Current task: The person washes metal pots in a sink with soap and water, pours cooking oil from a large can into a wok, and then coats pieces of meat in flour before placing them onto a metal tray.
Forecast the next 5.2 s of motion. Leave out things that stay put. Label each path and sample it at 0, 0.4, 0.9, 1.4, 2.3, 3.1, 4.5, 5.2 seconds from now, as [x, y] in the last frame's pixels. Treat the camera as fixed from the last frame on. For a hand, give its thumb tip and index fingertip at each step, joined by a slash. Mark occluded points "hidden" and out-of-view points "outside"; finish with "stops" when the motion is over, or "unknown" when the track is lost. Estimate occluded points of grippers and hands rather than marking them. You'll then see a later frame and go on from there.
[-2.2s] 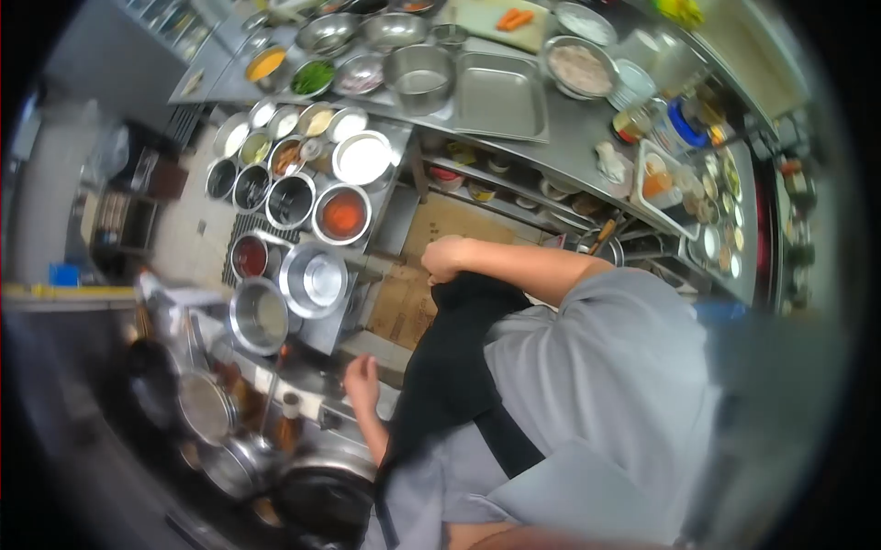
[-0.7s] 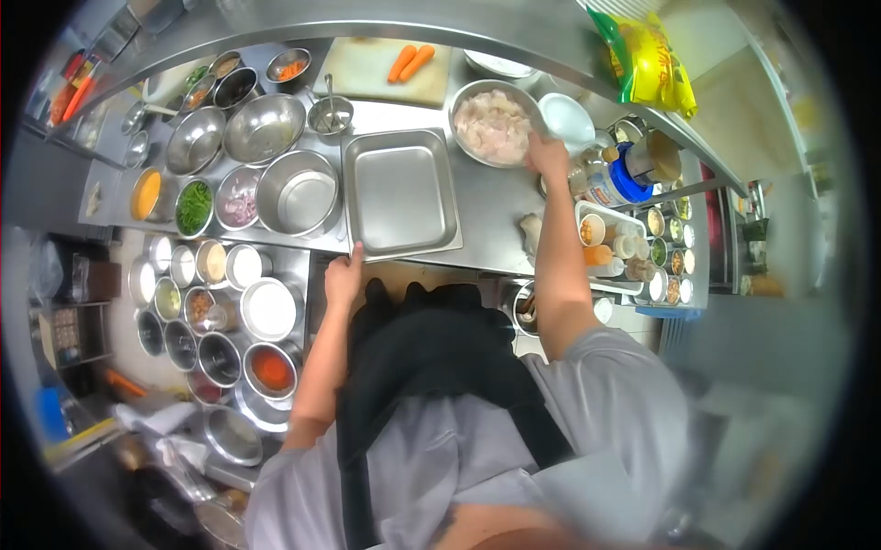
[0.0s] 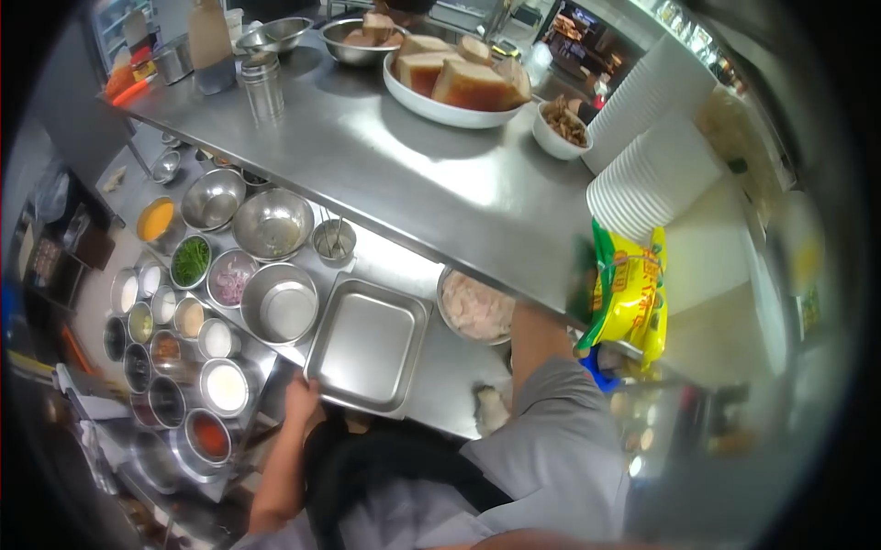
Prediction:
steel bowl of raw meat: [476, 304] [476, 304] [476, 304] [476, 304] [476, 304] [475, 292] [479, 284] [479, 284]
steel bowl of flour: hidden hidden hidden [468, 406] [473, 389] stops
left hand: [313, 379]/[305, 378] [314, 377]/[305, 375] [318, 375]/[309, 373] [311, 402]/[300, 385] [395, 439]/[392, 432] [444, 329]/[450, 324] [322, 393]/[322, 384] [316, 381]/[317, 369]
right hand: [524, 275]/[524, 277] [520, 272]/[521, 272] [551, 264]/[554, 264] [480, 443]/[482, 439] [523, 423]/[510, 412] [512, 414]/[517, 412] [498, 287]/[497, 282] [502, 298]/[503, 290]

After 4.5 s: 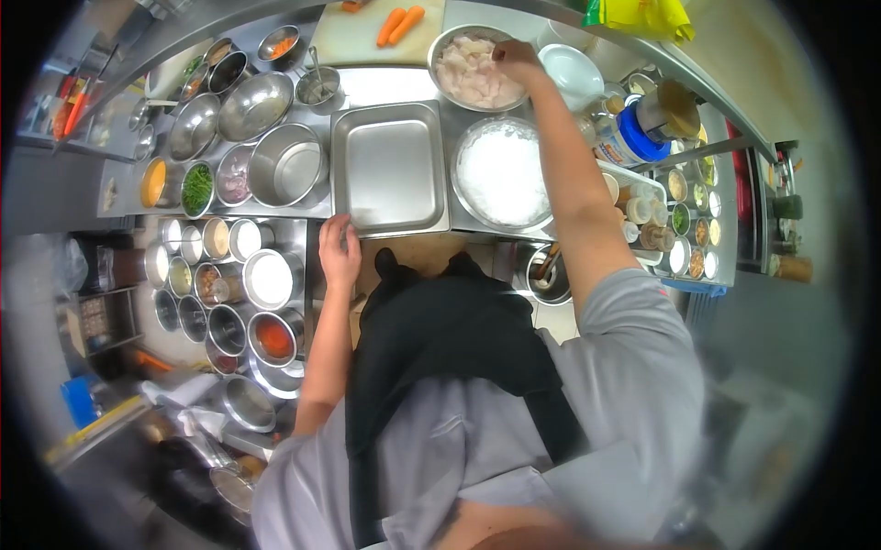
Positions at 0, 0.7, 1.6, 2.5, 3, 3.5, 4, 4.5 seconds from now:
left hand: [350, 228]/[348, 218] [343, 221]/[340, 208] [346, 221]/[332, 201] [341, 219]/[326, 197] [342, 222]/[332, 195] [349, 223]/[340, 191] [347, 220]/[332, 189] [347, 219]/[332, 187]
right hand: [499, 61]/[496, 57] [502, 58]/[500, 53] [517, 168]/[515, 161] [395, 134]/[401, 126] [372, 213]/[371, 185] [359, 211]/[351, 188] [387, 167]/[376, 149] [484, 81]/[475, 64]

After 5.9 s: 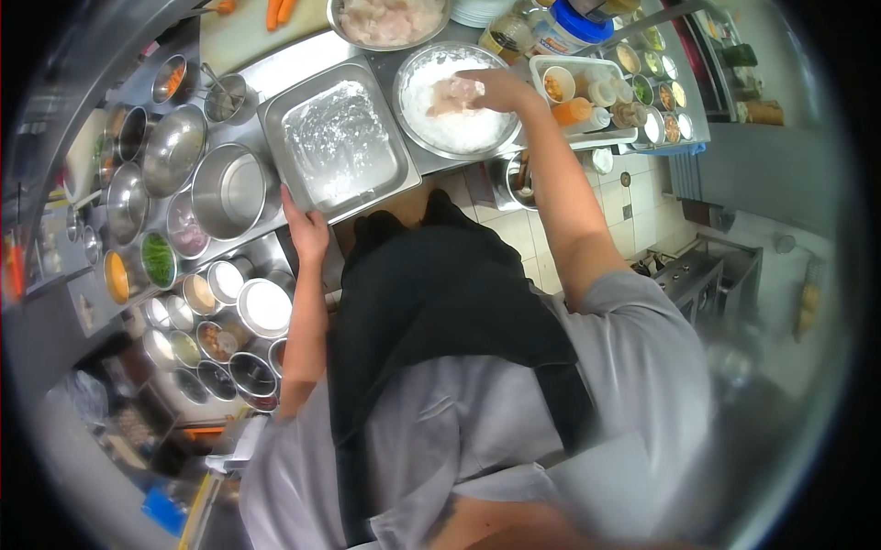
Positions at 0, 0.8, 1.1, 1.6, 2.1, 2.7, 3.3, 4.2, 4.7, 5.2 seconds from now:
right hand: [470, 109]/[458, 74] [449, 93]/[451, 71] [460, 86]/[452, 69] [471, 101]/[466, 83] [480, 91]/[466, 80] [466, 124]/[455, 106] [452, 100]/[439, 88] [468, 78]/[452, 69] [461, 77]/[457, 67] [455, 102]/[441, 93]

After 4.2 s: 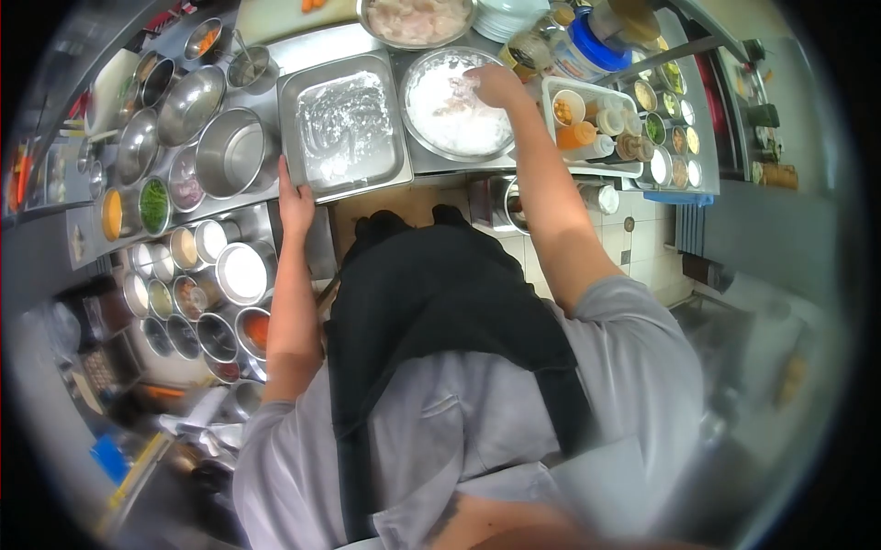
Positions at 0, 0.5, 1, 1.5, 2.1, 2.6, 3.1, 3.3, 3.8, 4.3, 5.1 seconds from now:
handful of meat pieces: [463, 91] [466, 92] [449, 101] [455, 93] [448, 96] [435, 105] [454, 89] [449, 95] [464, 102] [474, 103] [470, 107]
right hand: [478, 86]/[464, 76] [470, 82]/[469, 73] [462, 107]/[450, 97] [474, 93]/[461, 79] [462, 90]/[448, 76] [441, 115]/[425, 95] [446, 90]/[450, 71] [456, 99]/[442, 88] [472, 115]/[457, 95] [478, 117]/[468, 93] [484, 110]/[471, 94]

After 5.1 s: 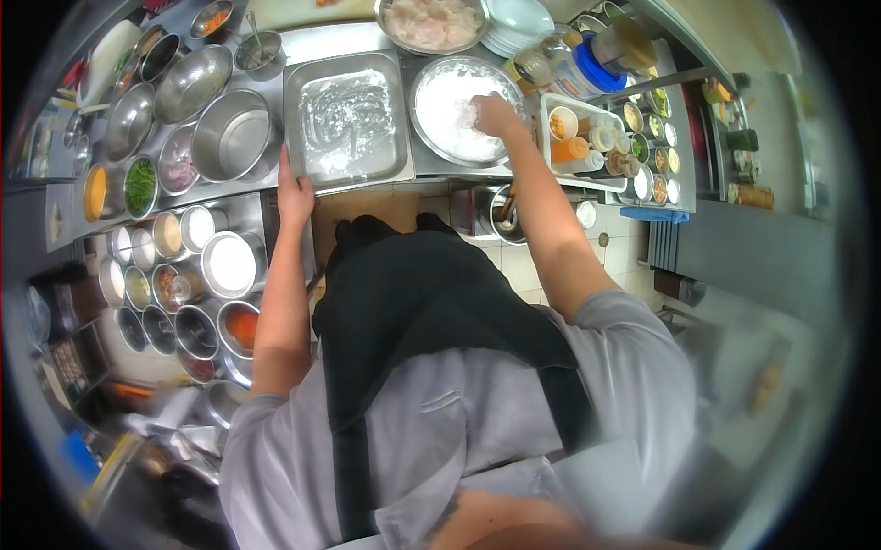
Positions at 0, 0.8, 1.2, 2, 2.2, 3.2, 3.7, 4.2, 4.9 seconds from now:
handful of meat pieces: [472, 115] [479, 93] [396, 79] [365, 88] stops
handful of meat pieces: hidden hidden hidden hidden hidden [432, 32] [446, 18] [474, 77] [456, 120]
right hand: [486, 119]/[474, 102] [486, 105]/[474, 87] [401, 91]/[393, 68] [466, 95]/[456, 89] [457, 84]/[451, 71] [439, 43]/[427, 15] [443, 22]/[444, 12] [484, 81]/[466, 68] [463, 133]/[459, 103]

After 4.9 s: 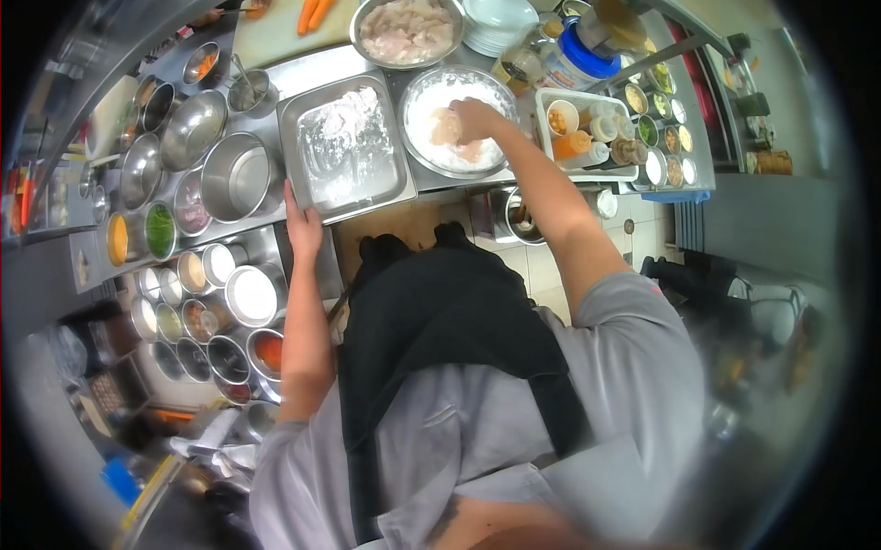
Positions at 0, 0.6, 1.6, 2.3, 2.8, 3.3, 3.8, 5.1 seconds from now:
handful of meat pieces: [452, 131] [444, 132] [451, 112] [443, 112] [446, 111] [452, 103] [458, 100] [448, 106]
right hand: [460, 143]/[452, 113] [446, 138]/[426, 107] [477, 112]/[463, 99] [447, 122]/[431, 93] [457, 108]/[435, 96] [457, 112]/[446, 88] [460, 107]/[457, 86] [455, 110]/[442, 94]

